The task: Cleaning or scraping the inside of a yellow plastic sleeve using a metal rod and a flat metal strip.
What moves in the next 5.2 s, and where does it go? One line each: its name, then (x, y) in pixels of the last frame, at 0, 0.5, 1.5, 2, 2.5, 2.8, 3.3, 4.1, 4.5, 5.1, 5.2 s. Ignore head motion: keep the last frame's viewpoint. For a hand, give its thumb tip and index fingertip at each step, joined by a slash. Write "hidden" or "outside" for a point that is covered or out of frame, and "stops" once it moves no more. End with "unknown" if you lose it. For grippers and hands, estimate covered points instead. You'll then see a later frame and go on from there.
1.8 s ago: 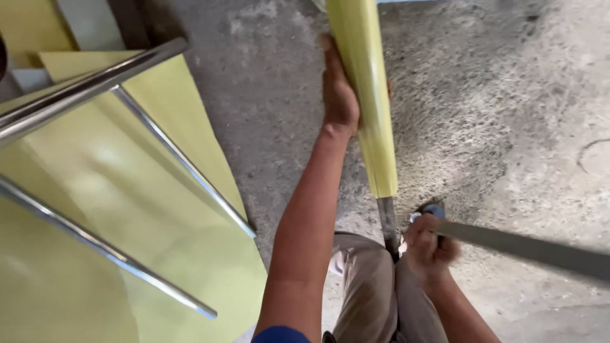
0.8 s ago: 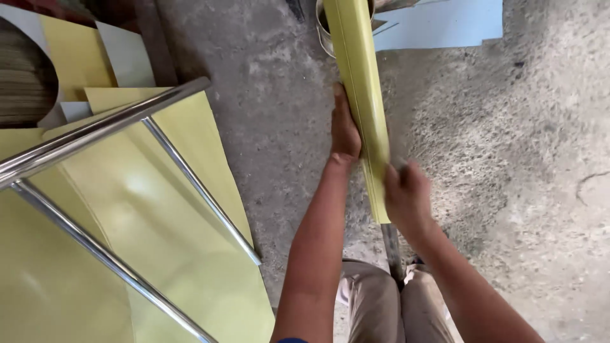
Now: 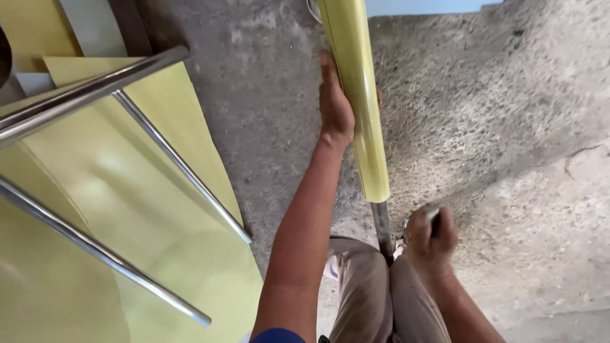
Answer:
yellow tapered sleeve: (361, 95) (362, 86) (359, 98) (352, 103) (358, 89) (358, 77) (356, 80) (359, 100) (359, 102) (361, 91) (354, 94)
flat metal strip with black handle: (486, 176) (377, 123) (496, 170) (375, 159) (456, 152) (445, 57) (368, 25) (502, 177) (518, 192) (399, 109) (460, 145)
left hand: (327, 55)/(370, 73) (328, 59)/(368, 61) (319, 45)/(367, 69) (313, 52)/(354, 53) (311, 54)/(360, 64) (317, 50)/(362, 61) (327, 58)/(356, 58) (318, 58)/(356, 62) (324, 43)/(367, 59) (316, 56)/(358, 64) (316, 53)/(360, 68)
right hand: (418, 209)/(416, 216) (386, 191)/(392, 204) (423, 200)/(422, 217) (384, 215)/(394, 222) (392, 180)/(400, 192) (390, 136)/(393, 151) (383, 85)/(388, 100) (400, 208)/(398, 209) (416, 223)/(412, 225) (388, 195)/(398, 204) (400, 184)/(401, 196)

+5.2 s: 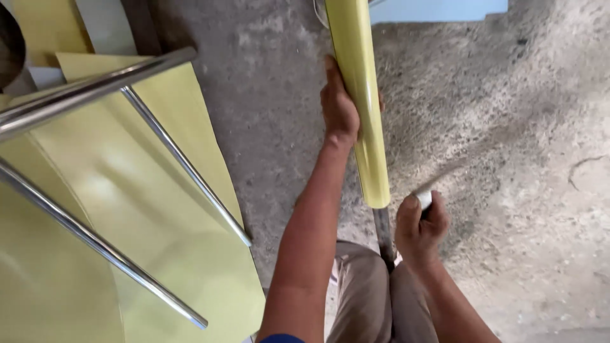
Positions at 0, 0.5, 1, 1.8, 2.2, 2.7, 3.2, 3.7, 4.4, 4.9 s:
yellow tapered sleeve: (364, 98) (357, 80) (368, 96) (361, 96) (358, 95) (358, 88) (361, 107) (357, 114) (363, 92) (353, 101)
flat metal strip with black handle: (467, 157) (373, 47) (433, 83) (396, 97) (452, 74) (376, 33) (425, 123) (445, 160) (468, 47) (433, 125)
left hand: (330, 55)/(372, 73) (332, 64)/(372, 76) (350, 72)/(376, 87) (323, 74)/(363, 81) (327, 74)/(368, 89) (335, 85)/(367, 88) (341, 80)/(365, 86) (324, 78)/(363, 87) (337, 83)/(365, 93) (316, 58)/(356, 74)
right hand: (403, 193)/(404, 205) (388, 130)/(390, 142) (413, 166)/(416, 177) (388, 186)/(391, 199) (387, 140)/(390, 155) (389, 107)/(392, 125) (403, 195)/(408, 210) (400, 212)/(403, 224) (402, 107)/(399, 121) (402, 203)/(409, 217)

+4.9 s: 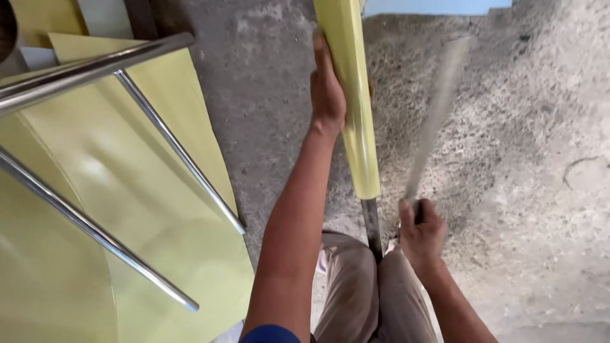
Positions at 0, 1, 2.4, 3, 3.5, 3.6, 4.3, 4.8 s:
yellow tapered sleeve: (356, 93) (340, 91) (361, 65) (353, 95) (350, 89) (342, 84) (345, 55) (353, 72)
flat metal strip with black handle: (436, 122) (356, 85) outside (445, 130) (486, 160) (363, 112) outside (414, 43)
left hand: (319, 47)/(359, 66) (309, 56)/(353, 65) (328, 56)/(354, 71) (318, 53)/(358, 69) (313, 58)/(356, 67) (315, 63)/(354, 69) (315, 51)/(358, 68) (335, 55)/(357, 65)
right hand: (402, 200)/(408, 215) (374, 168)/(379, 180) (385, 90)/(387, 106) (417, 227)/(413, 229) (402, 207)/(397, 216) (382, 194)/(378, 197) (384, 99)/(379, 115) (399, 146)/(397, 163)

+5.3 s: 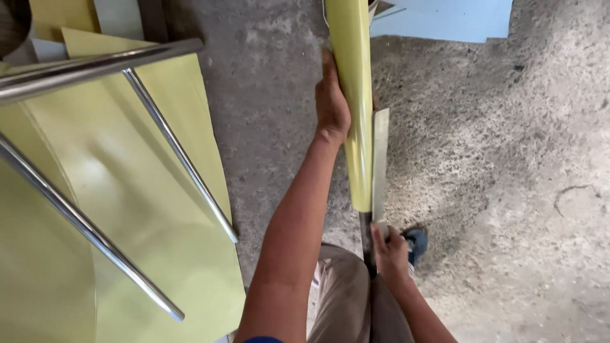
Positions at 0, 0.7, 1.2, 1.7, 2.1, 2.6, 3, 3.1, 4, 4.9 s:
yellow tapered sleeve: (357, 98) (349, 81) (356, 73) (353, 117) (349, 122) (346, 97) (356, 80) (361, 83) (352, 114) (347, 114)
flat metal strip with black handle: (379, 170) (364, 69) (383, 23) (440, 188) (470, 225) (362, 89) (402, 12) (415, 47) (482, 219) (490, 217)
left hand: (324, 55)/(364, 73) (320, 59)/(357, 74) (328, 63)/(358, 75) (325, 74)/(346, 77) (316, 75)/(345, 88) (323, 72)/(355, 85) (329, 68)/(354, 81) (330, 70)/(355, 87) (315, 50)/(360, 67) (313, 55)/(349, 56)
right hand: (375, 228)/(379, 232) (376, 158)/(377, 169) (377, 100)/(379, 114) (395, 233)/(396, 237) (372, 220)/(378, 234) (368, 166)/(367, 175) (387, 91)/(381, 120) (381, 91)/(373, 112) (385, 219)/(385, 227) (403, 244)/(398, 248)

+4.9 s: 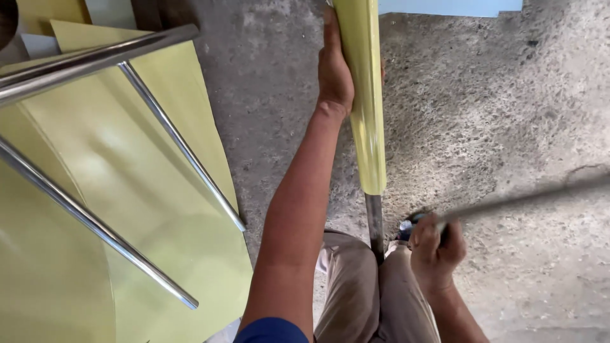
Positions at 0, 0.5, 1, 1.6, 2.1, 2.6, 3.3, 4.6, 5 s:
yellow tapered sleeve: (366, 91) (368, 80) (367, 74) (363, 74) (361, 80) (375, 67) (366, 14) hidden hidden
flat metal strip with black handle: (524, 198) (389, 118) (468, 47) (594, 113) (383, 48) (417, 128) (502, 200) (508, 146) (480, 105)
round steel rod: (375, 222) (375, 222) (375, 222) (375, 222) (375, 222) (375, 222) (375, 222) (482, 101) (467, 34)
left hand: (329, 24)/(368, 26) (332, 27)/(363, 16) (340, 60)/(371, 70) (334, 70)/(370, 74) (333, 54)/(365, 63) (339, 6)/(369, 29) (409, 26)/(388, 45) unknown
right hand: (426, 228)/(420, 233) (396, 189)/(397, 199) (425, 134)/(422, 149) (446, 99)/(436, 119) (398, 135)/(398, 155) (395, 203)/(400, 219) (463, 268)/(474, 292) (430, 211)/(450, 210) (415, 167)/(430, 176)

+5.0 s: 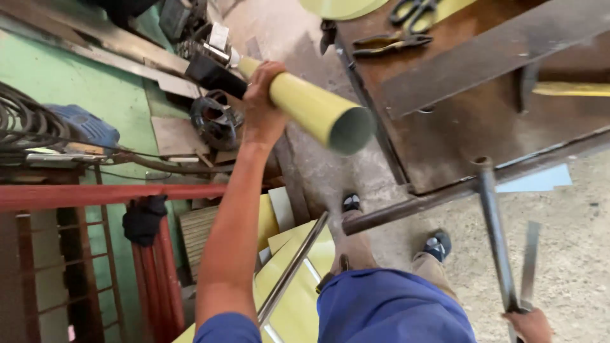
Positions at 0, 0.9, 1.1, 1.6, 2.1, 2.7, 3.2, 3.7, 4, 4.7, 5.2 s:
yellow tapered sleeve: (300, 101) (302, 84) (311, 83) (377, 154) (439, 273) outside outside (360, 329) (364, 338) (366, 338) (354, 317)
flat metal strip with black handle: (529, 267) (537, 225) (539, 211) (519, 139) outside outside outside outside outside (380, 337) (393, 331)
round steel rod: (498, 243) (527, 272) (540, 285) (540, 285) (540, 285) hidden hidden hidden hidden hidden hidden
left hand: (293, 89)/(284, 68) (281, 42)/(301, 56) (284, 47)/(299, 59) (346, 124)/(359, 139) (393, 275)/(439, 267) outside outside/(334, 338) (423, 303)/(403, 326) (419, 297)/(402, 328) (423, 299)/(409, 334) (406, 283)/(410, 308)

